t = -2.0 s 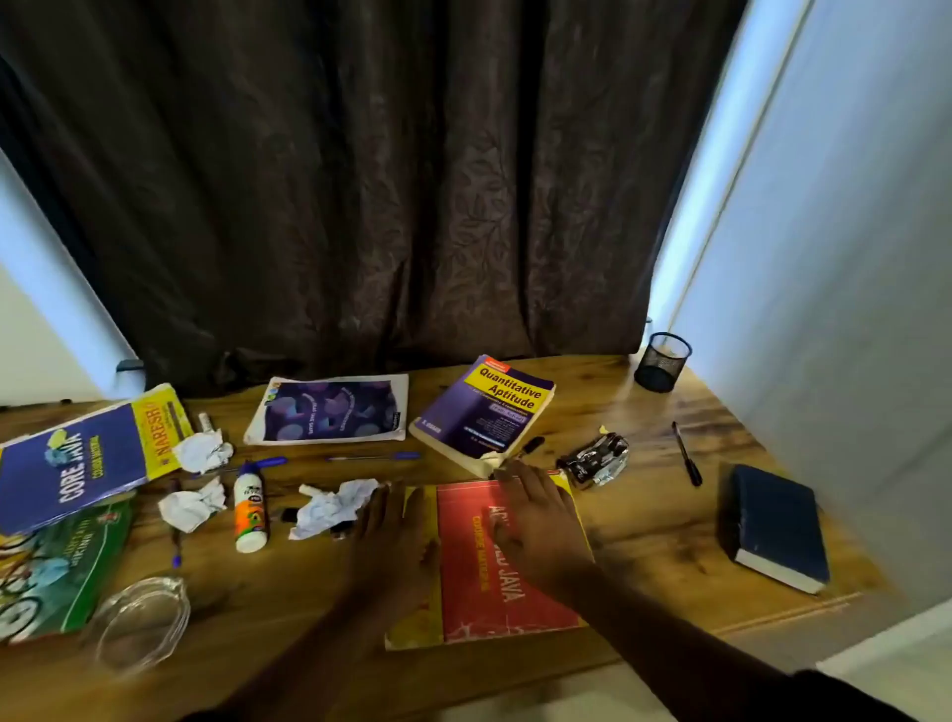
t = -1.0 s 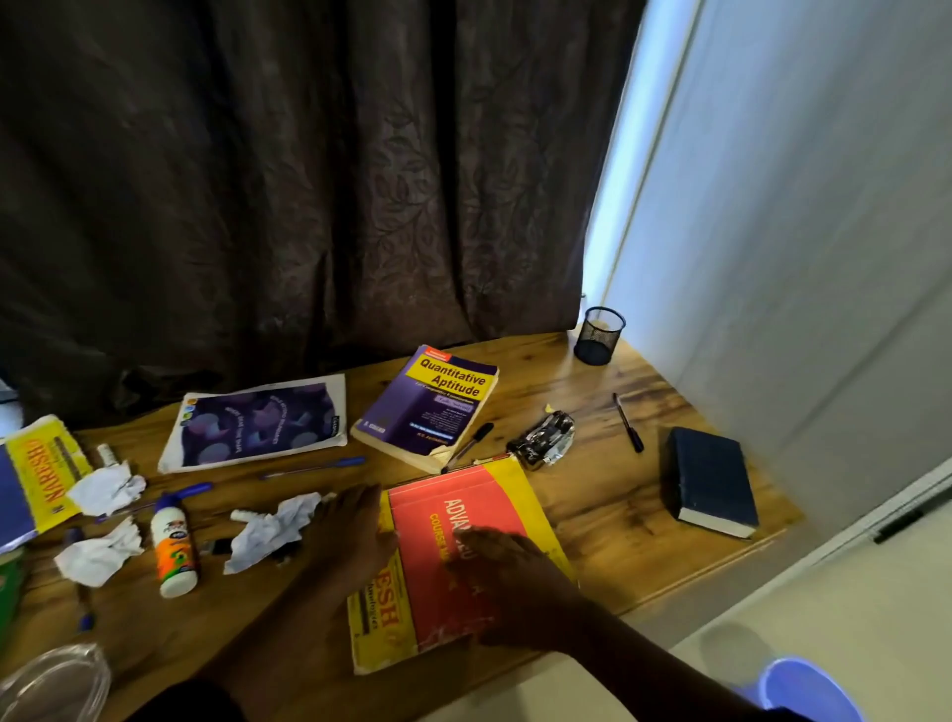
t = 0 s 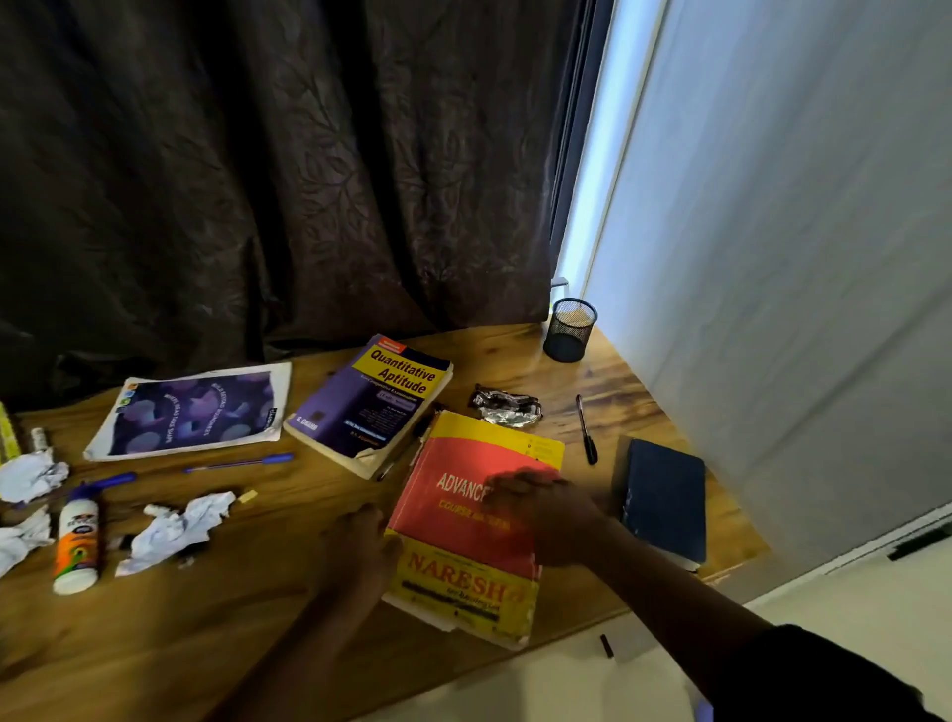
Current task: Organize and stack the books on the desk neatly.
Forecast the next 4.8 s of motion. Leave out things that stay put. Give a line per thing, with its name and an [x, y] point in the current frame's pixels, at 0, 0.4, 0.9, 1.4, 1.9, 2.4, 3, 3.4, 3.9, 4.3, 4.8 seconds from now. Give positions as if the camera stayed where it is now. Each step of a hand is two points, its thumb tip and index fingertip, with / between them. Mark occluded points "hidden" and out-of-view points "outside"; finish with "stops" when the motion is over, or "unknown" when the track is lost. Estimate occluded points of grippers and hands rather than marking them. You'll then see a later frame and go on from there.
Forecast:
red and yellow Advanced Java book: [476, 521] [512, 506] [515, 501] [521, 504] [526, 483] stops
purple patterned notebook: [193, 412] [193, 412] [193, 412] [193, 412] [193, 412] [197, 412] [203, 410] [180, 398] [148, 450] [246, 516] [318, 601]
left hand: [404, 535]/[393, 536] [468, 538]/[452, 549] [472, 533]/[455, 529] [475, 542]/[476, 494] [245, 501]/[246, 465] [119, 446]/[94, 424] [133, 409]/[118, 417] [74, 402]/[82, 391] [83, 523]/[34, 488] [170, 612]/[164, 592] [254, 653]/[240, 670]
right hand: [502, 545]/[480, 494] [517, 515]/[500, 466] [513, 523]/[497, 464] [499, 523]/[490, 459] [308, 470]/[300, 435] [208, 454]/[230, 441] [208, 454]/[227, 438] [193, 420]/[204, 438] [169, 462]/[176, 471] [289, 534]/[299, 493] [359, 591]/[359, 563]

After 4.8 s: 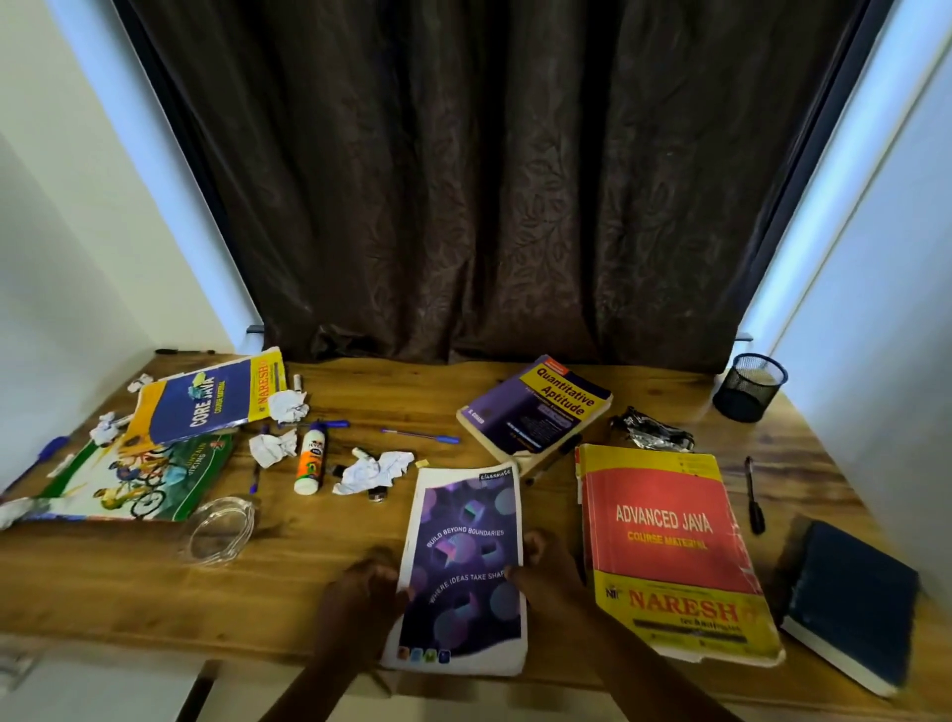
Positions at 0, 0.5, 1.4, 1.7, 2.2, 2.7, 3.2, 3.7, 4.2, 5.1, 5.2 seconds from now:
green Mountain Biking notebook: [137, 476] [137, 476] [137, 476] [161, 482] [149, 475] [122, 445] [115, 429] [85, 396] [192, 387] [459, 566] [462, 571]
left hand: [415, 582]/[402, 591] [424, 589]/[430, 548] [154, 472]/[113, 494] [118, 459]/[114, 489] [107, 478]/[107, 483] [87, 414]/[97, 430] [56, 382]/[61, 413] [26, 359]/[23, 381] [103, 373]/[105, 370] [418, 546]/[409, 554] [426, 545]/[418, 553]
right hand: [500, 568]/[504, 543] [507, 571]/[487, 517] [240, 459]/[246, 445] [184, 485]/[181, 466] [147, 485]/[162, 470] [156, 441]/[147, 422] [128, 419]/[133, 399] [111, 424]/[90, 388] [192, 361]/[230, 365] [514, 552]/[509, 538] [516, 561]/[513, 545]

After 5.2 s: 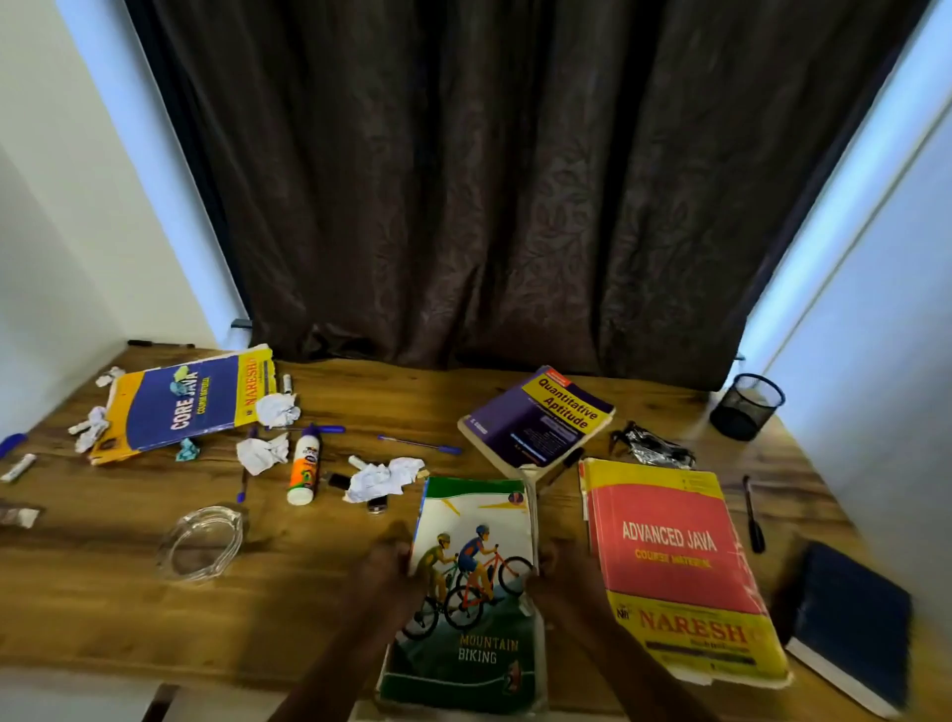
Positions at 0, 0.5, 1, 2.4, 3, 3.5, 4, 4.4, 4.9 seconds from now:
green Mountain Biking notebook: [467, 591] [468, 598] [474, 601] [474, 566] stops
blue and yellow Core Java book: [186, 400] [186, 400] [186, 400] [212, 404] [194, 351] [128, 277] [205, 307] [396, 372] [615, 499]
left hand: [435, 566]/[425, 574] [435, 562]/[428, 556] [423, 562]/[422, 582] [143, 401]/[156, 414] [125, 331]/[118, 326] [53, 235]/[35, 231] [84, 173]/[102, 181] [336, 264]/[340, 264] [567, 471]/[568, 449]
right hand: [528, 584]/[525, 566] [525, 595]/[529, 584] [531, 581]/[536, 560] [217, 461]/[223, 443] [222, 444]/[236, 433] [242, 430]/[245, 417] [249, 308]/[290, 294] [445, 377]/[448, 361] [680, 506]/[684, 473]

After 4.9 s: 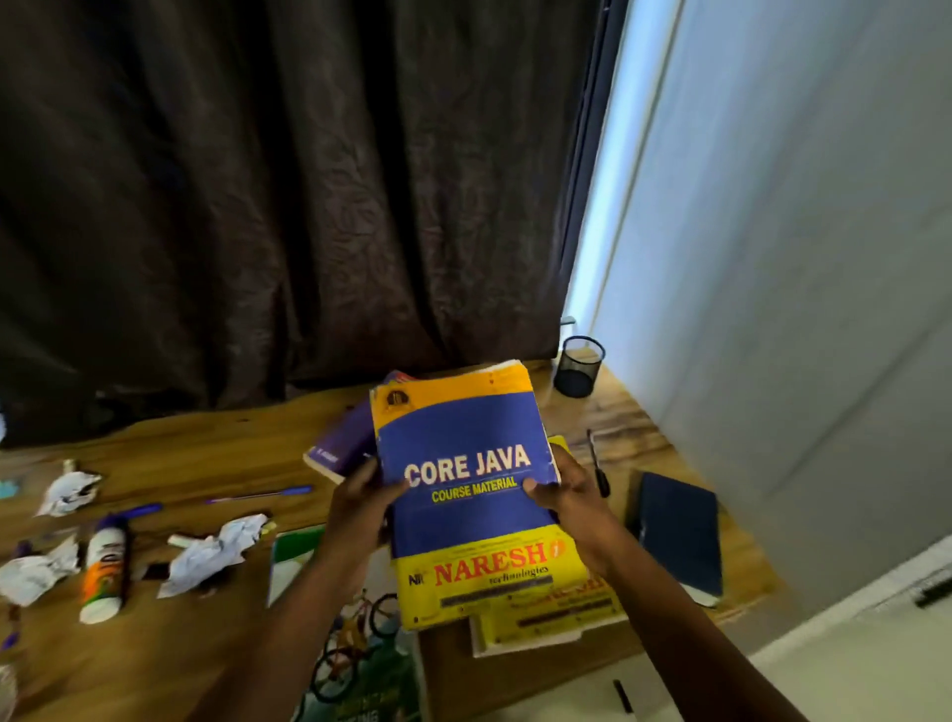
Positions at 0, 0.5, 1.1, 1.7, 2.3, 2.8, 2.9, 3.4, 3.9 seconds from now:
blue and yellow Core Java book: [473, 491] [543, 536] [539, 544] [537, 555] stops
purple Quantitative Aptitude book: [345, 439] [345, 439] [345, 439] [395, 433] [393, 427] [376, 365] [383, 371] [504, 442] [560, 524]
left hand: [409, 483]/[407, 460] [485, 532]/[488, 514] [426, 488]/[418, 467] [371, 462]/[339, 420] [362, 410]/[357, 413] [344, 355]/[329, 359] [342, 364]/[332, 371] [446, 464]/[437, 461] [519, 554]/[503, 582]
right hand: [522, 484]/[521, 450] [578, 513]/[586, 495] [508, 541]/[506, 483] [483, 554]/[476, 478] [480, 549]/[474, 476] [480, 550]/[475, 480] [466, 522]/[474, 490] [524, 448]/[526, 430] [573, 521]/[576, 500]

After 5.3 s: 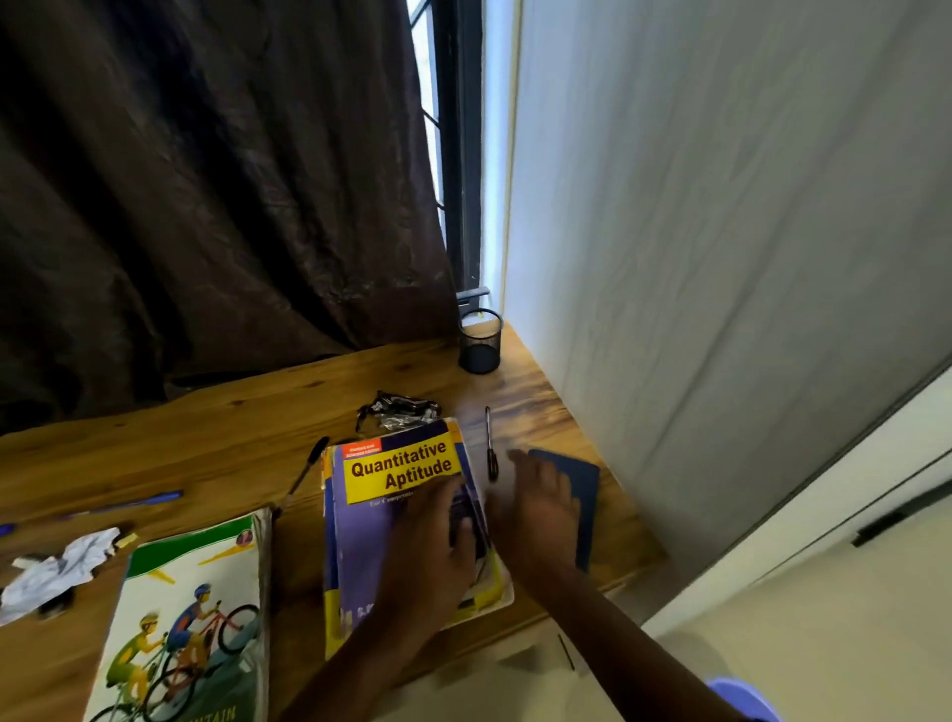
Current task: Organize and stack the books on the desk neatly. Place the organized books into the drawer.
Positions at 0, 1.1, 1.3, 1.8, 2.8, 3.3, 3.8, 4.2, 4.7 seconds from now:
small dark blue book: [559, 509] [553, 500] [510, 482] [403, 500] [401, 508] stops
wooden desk drawer: hidden hidden hidden hidden [420, 668] [420, 668] [420, 668] [409, 685] [394, 705]
left hand: [468, 518]/[463, 476] [536, 484]/[519, 472] [488, 474]/[475, 459] [378, 514]/[380, 508] [346, 627]/[351, 600] outside outside outside/[295, 717] outside
right hand: [490, 490]/[510, 455] [574, 506]/[582, 490] [533, 484]/[547, 465] [411, 506]/[432, 470] [442, 547]/[450, 512] [433, 704]/[419, 703] [479, 670]/[454, 687] [491, 651]/[462, 660] [490, 664]/[462, 676]

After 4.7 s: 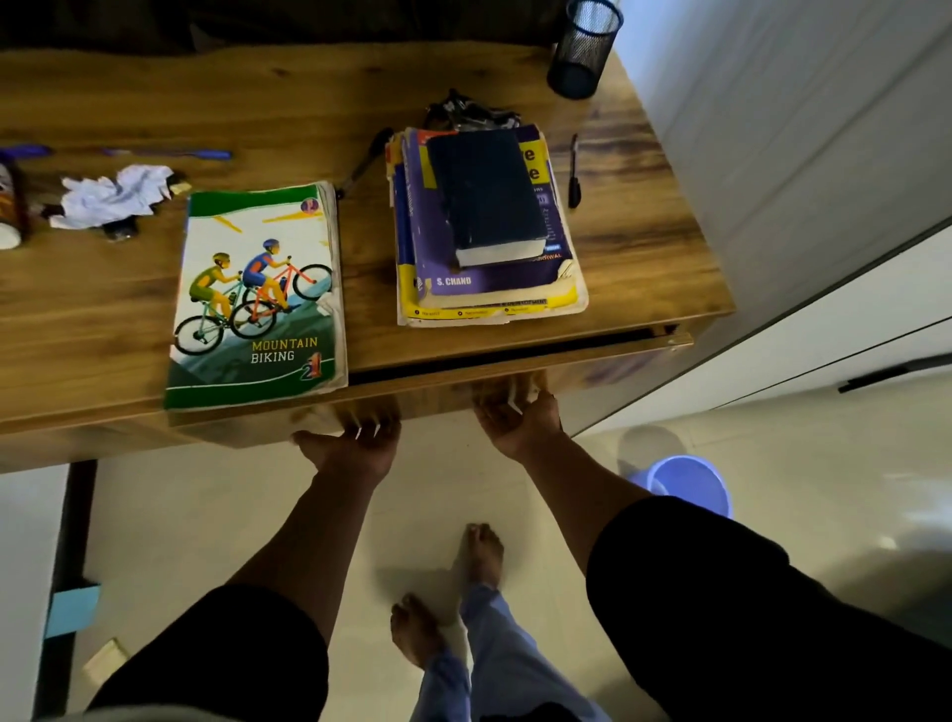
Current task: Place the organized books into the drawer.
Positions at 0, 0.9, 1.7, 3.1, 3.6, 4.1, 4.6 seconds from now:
wooden desk drawer: [439, 395] [451, 477] [504, 616] [491, 632] [486, 656] [473, 610] [473, 610]
left hand: [301, 415]/[356, 397] [315, 517]/[375, 500] [495, 671]/[495, 677] [502, 706]/[474, 668] outside/[486, 704] [470, 706]/[471, 699] [226, 461]/[177, 444]
right hand: [533, 376]/[503, 384] [548, 467]/[523, 476] [505, 638]/[484, 642] [538, 705]/[547, 636] outside/[557, 703] [554, 686]/[557, 660] [352, 437]/[374, 402]

